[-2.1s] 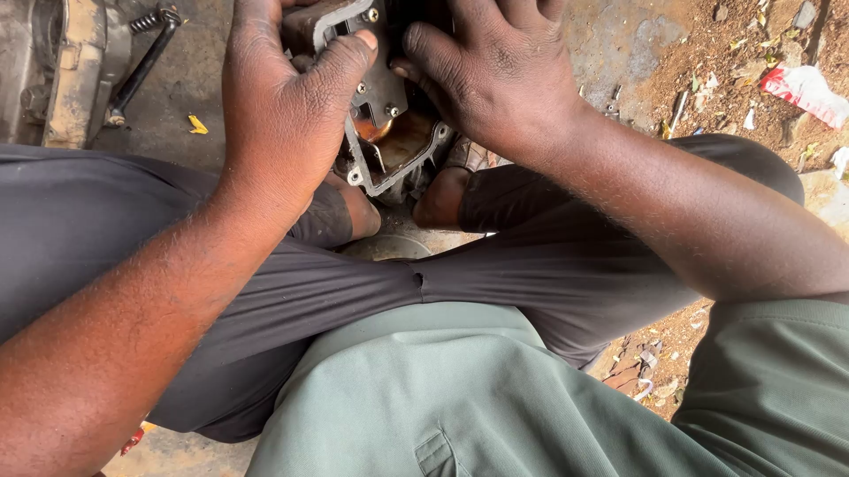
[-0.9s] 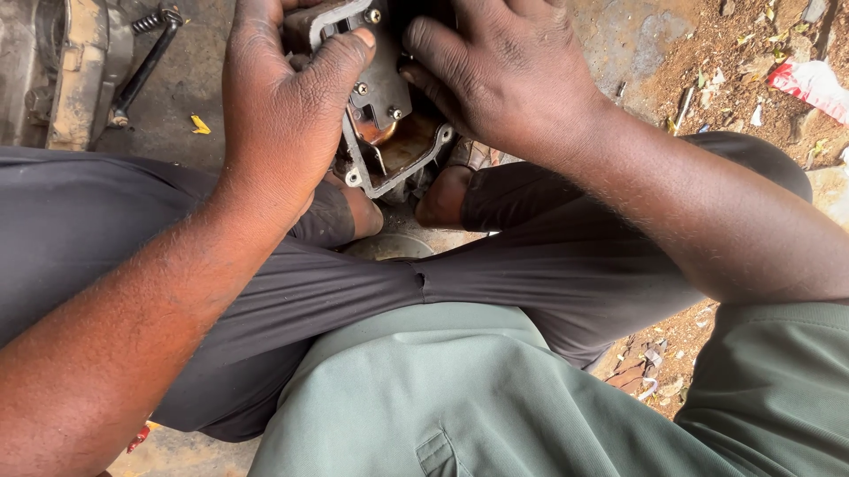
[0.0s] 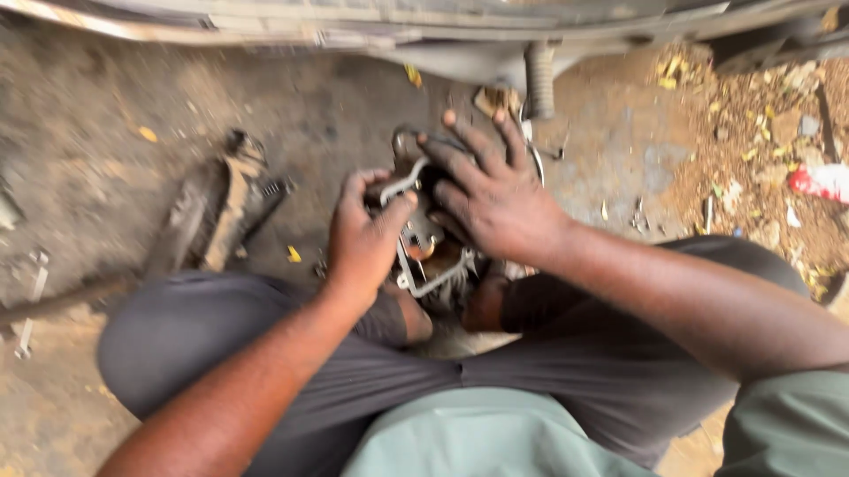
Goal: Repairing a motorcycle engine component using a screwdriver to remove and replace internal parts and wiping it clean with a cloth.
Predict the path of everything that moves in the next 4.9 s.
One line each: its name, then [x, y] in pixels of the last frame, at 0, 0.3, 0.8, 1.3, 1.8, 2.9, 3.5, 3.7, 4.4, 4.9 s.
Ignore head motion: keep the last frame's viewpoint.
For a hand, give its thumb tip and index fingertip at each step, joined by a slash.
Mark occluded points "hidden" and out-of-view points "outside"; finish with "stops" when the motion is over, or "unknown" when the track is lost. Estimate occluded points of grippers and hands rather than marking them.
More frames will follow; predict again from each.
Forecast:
metal engine valve cover: [422, 228] [422, 228] [414, 236] [412, 245] [406, 229] [402, 233] [408, 235] [407, 234] [340, 146] [342, 147]
green-handled screwdriver: hidden hidden hidden hidden [536, 224] hidden hidden hidden [461, 201] [469, 197]
left hand: [410, 198]/[390, 179] [412, 200]/[395, 181] [402, 203]/[391, 186] [399, 208]/[391, 189] [384, 197]/[374, 174] [383, 200]/[374, 180] [389, 201]/[378, 180] [389, 200]/[380, 180] [297, 129]/[297, 103] [291, 119]/[281, 108]
right hand: [440, 217]/[435, 184] [442, 222]/[439, 189] [444, 219]/[437, 196] [443, 227]/[436, 208] [438, 217]/[432, 194] [435, 227]/[420, 203] [441, 226]/[433, 210] [439, 223]/[430, 201] [470, 232]/[475, 217] [490, 219]/[488, 212]

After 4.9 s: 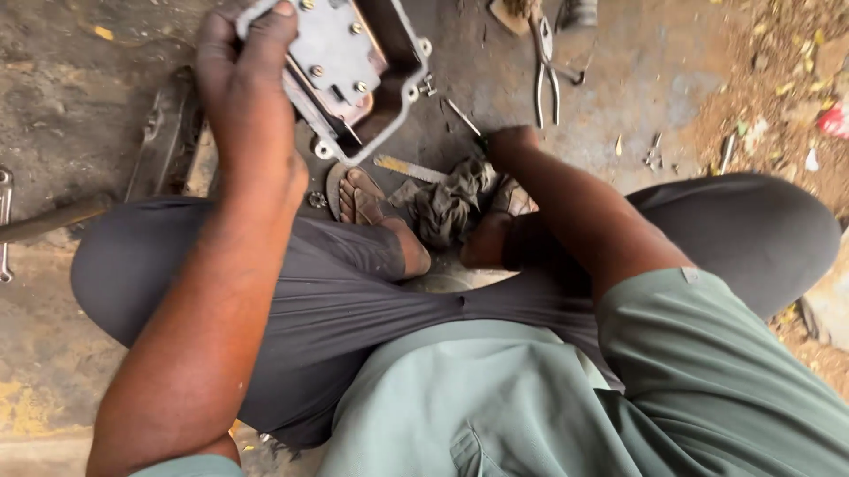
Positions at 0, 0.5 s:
green-handled screwdriver: [478, 135] [463, 92]
left hand: [277, 20]/[264, 6] [259, 13]/[260, 7]
right hand: [499, 159]/[497, 151] [460, 108]/[458, 84]

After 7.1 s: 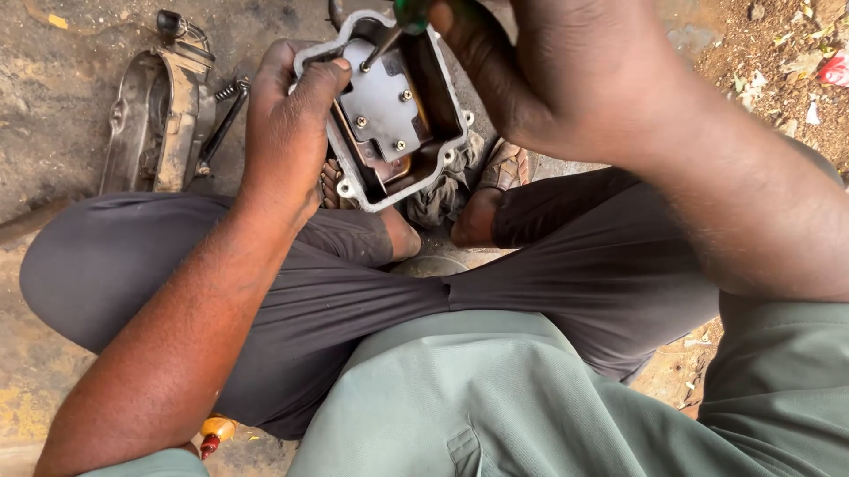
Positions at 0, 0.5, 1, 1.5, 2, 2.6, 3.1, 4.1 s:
metal engine valve cover: [385, 109] [384, 103] [380, 105] [386, 143] [379, 117] [382, 115] [383, 119] [372, 129]
green-handled screwdriver: hidden hidden [407, 63] [388, 120] [414, 99] [415, 92] [421, 71] [417, 92]
left hand: [335, 72]/[337, 68] [325, 66]/[330, 46] [324, 68]/[331, 43] [344, 73]/[347, 55] [336, 73]/[340, 45] [340, 75]/[344, 44] [341, 80]/[343, 56] [332, 79]/[335, 61]

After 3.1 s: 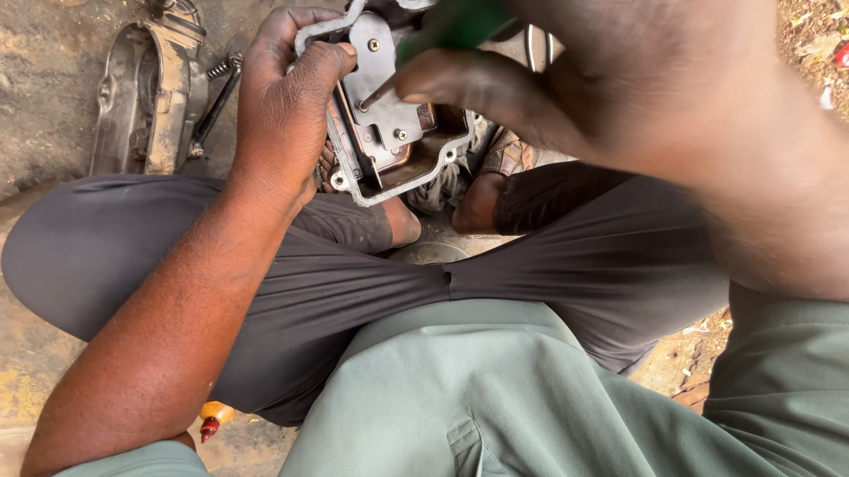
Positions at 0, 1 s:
green-handled screwdriver: [431, 42] [427, 66]
right hand: [450, 92]/[442, 65] [400, 117]/outside

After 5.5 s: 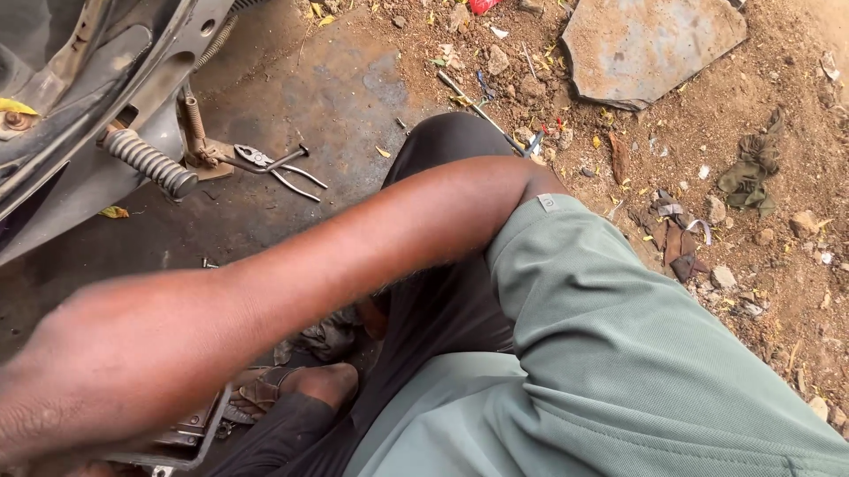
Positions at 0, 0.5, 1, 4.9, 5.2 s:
metal engine valve cover: hidden hidden [131, 436] [131, 386] [124, 390]
right hand: [65, 467]/[16, 453] [70, 462]/outside [91, 402]/outside [37, 357]/outside [27, 354]/outside

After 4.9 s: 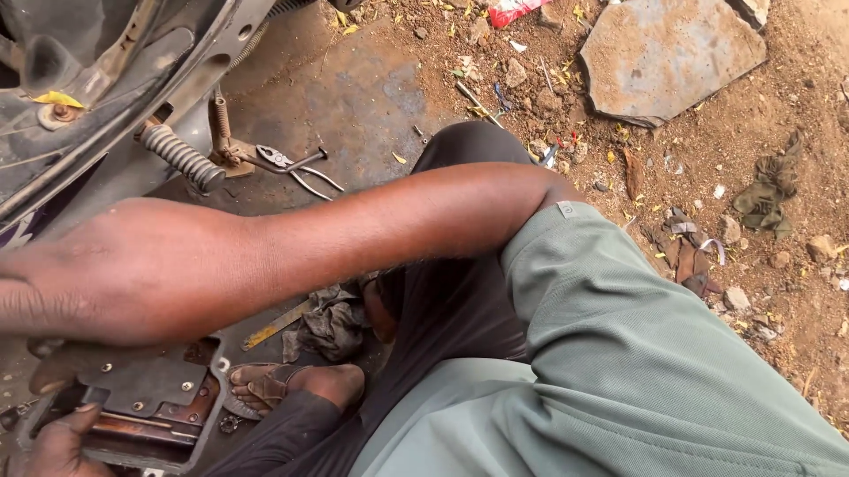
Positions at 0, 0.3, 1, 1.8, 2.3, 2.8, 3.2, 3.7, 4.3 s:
metal engine valve cover: [139, 391] [134, 395] [127, 399] [125, 406] [131, 416] [140, 410] [126, 354] stops
green-handled screwdriver: hidden hidden hidden hidden hidden hidden [10, 307] [75, 348] [70, 350]
left hand: [43, 379]/[74, 418] [98, 412]/[94, 430] [83, 414]/[73, 389] [76, 418]/[68, 395] [109, 434]/[88, 424] [91, 414]/[88, 382] [64, 389]/[69, 388] [70, 381]/[55, 357] [68, 389]/[55, 365]
right hand: [59, 360]/outside [50, 357]/outside [71, 385]/outside [62, 399]/outside [54, 414]/outside [75, 397]/outside [45, 335]/outside [89, 358]/[30, 350] [63, 322]/[65, 316]

